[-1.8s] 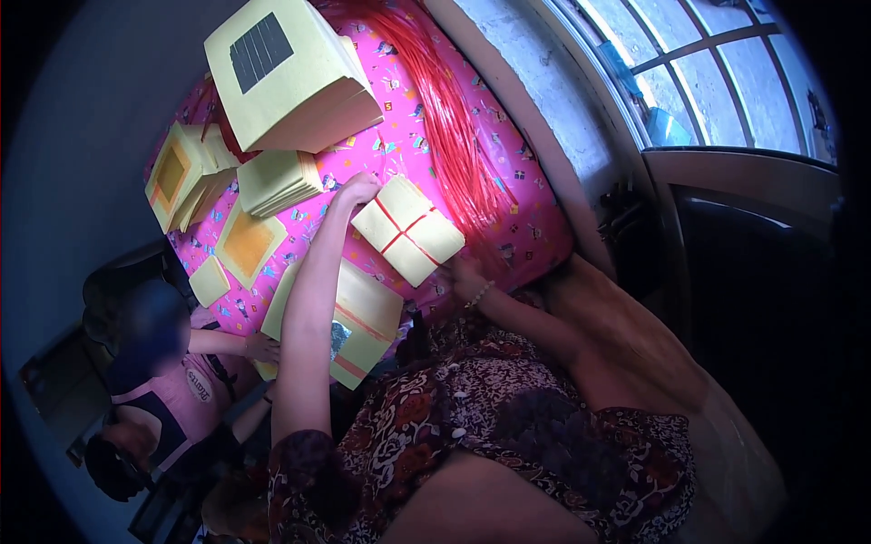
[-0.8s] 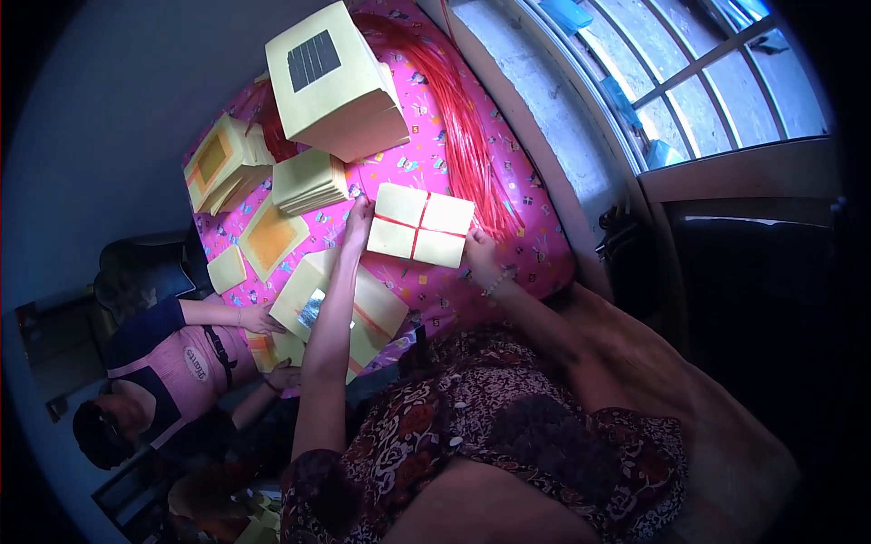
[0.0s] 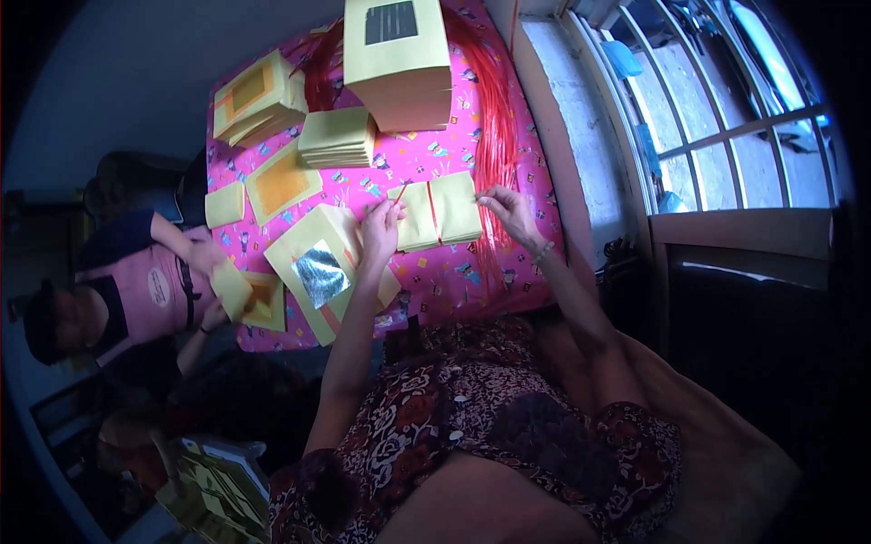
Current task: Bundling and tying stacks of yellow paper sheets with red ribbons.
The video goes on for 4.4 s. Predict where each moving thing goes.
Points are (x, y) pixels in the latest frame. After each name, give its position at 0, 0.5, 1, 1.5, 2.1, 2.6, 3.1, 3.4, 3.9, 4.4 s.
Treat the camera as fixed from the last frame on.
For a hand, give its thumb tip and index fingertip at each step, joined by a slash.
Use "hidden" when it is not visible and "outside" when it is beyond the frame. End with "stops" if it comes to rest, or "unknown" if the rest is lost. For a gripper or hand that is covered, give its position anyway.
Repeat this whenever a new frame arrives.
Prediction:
left hand: (395, 206)/(401, 205) (415, 203)/(423, 202) (423, 211)/(427, 198) (415, 206)/(424, 200) (427, 217)/(429, 207) (421, 222)/(416, 214) (415, 220)/(411, 218) (412, 223)/(411, 221) (408, 221)/(411, 219) (410, 204)/(413, 206)
right hand: (483, 198)/(482, 200) (446, 206)/(444, 203) (434, 210)/(431, 205) (423, 200)/(424, 196) (434, 194)/(432, 189) (431, 215)/(425, 208) (432, 206)/(433, 201) (449, 205)/(446, 200) (457, 208)/(456, 201) (449, 205)/(449, 197)

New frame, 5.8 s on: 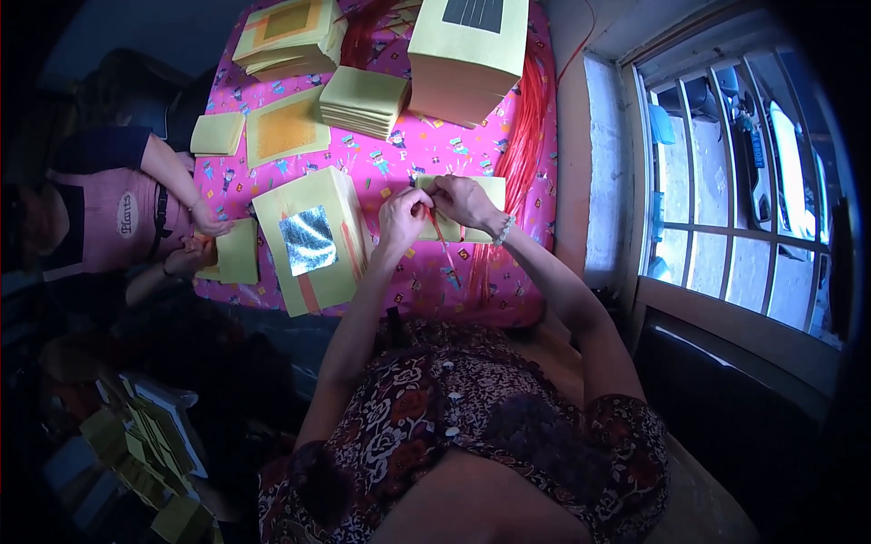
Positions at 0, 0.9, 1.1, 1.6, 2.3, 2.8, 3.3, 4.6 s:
bundle of folded yellow paper: (460, 209) (460, 209) (458, 208) (462, 208) (454, 211) (516, 149) (524, 110) (519, 119)
red ribbon strand: (434, 208) (429, 202) (429, 204) (456, 207) (452, 211) (516, 149) (526, 110) (523, 108)
left hand: (425, 205)/(427, 203) (417, 206)/(414, 205) (412, 210)/(409, 209) (411, 200)/(400, 192) (426, 215)/(420, 210) (505, 181)/(492, 176) (533, 152)/(508, 146) (334, 293)/(311, 248)
right hand: (435, 196)/(433, 193) (448, 203)/(447, 190) (450, 204)/(450, 191) (508, 188)/(511, 182) (490, 212)/(490, 199) (546, 126)/(542, 120) (548, 88)/(539, 82) (346, 301)/(329, 250)

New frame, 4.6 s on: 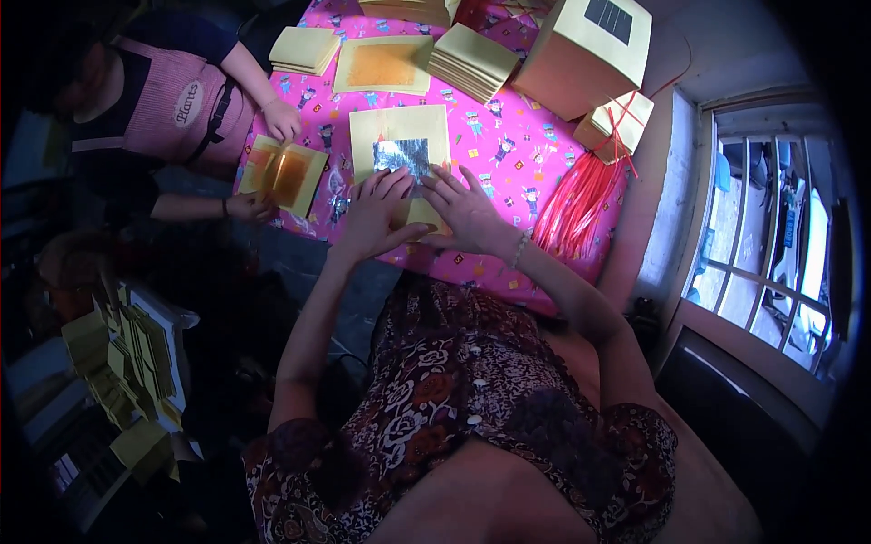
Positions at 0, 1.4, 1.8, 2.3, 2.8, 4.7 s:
left hand: (418, 228)/(410, 178) (404, 219)/(400, 214) (404, 216)/(400, 211) (409, 217)/(401, 205) (373, 221)/(385, 190) (374, 168)/(362, 172)
right hand: (427, 239)/(424, 185) (435, 220)/(448, 212) (438, 217)/(451, 210) (440, 215)/(452, 209) (442, 215)/(450, 202) (435, 159)/(449, 159)

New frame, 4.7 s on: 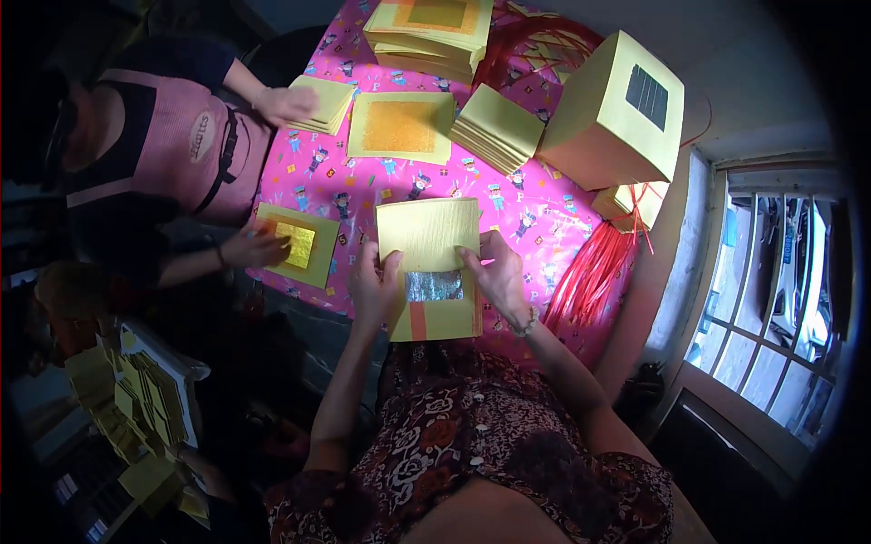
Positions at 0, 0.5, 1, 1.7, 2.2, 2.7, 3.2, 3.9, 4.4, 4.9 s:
left hand: (398, 255)/(385, 258) (398, 250)/(378, 243) (394, 246)/(371, 242) (428, 251)/(410, 240) (431, 255)/(409, 240) (432, 255)/(409, 240) (422, 261)/(403, 242) (390, 260)/(385, 244) (373, 258)/(363, 252) (407, 248)/(421, 249)
right hand: (462, 249)/(475, 246) (461, 246)/(479, 242) (459, 242)/(479, 237) (457, 243)/(478, 230) (450, 258)/(465, 253) (458, 258)/(467, 250) (444, 260)/(448, 241) (448, 265)/(448, 238) (447, 260)/(447, 242) (456, 261)/(454, 238)

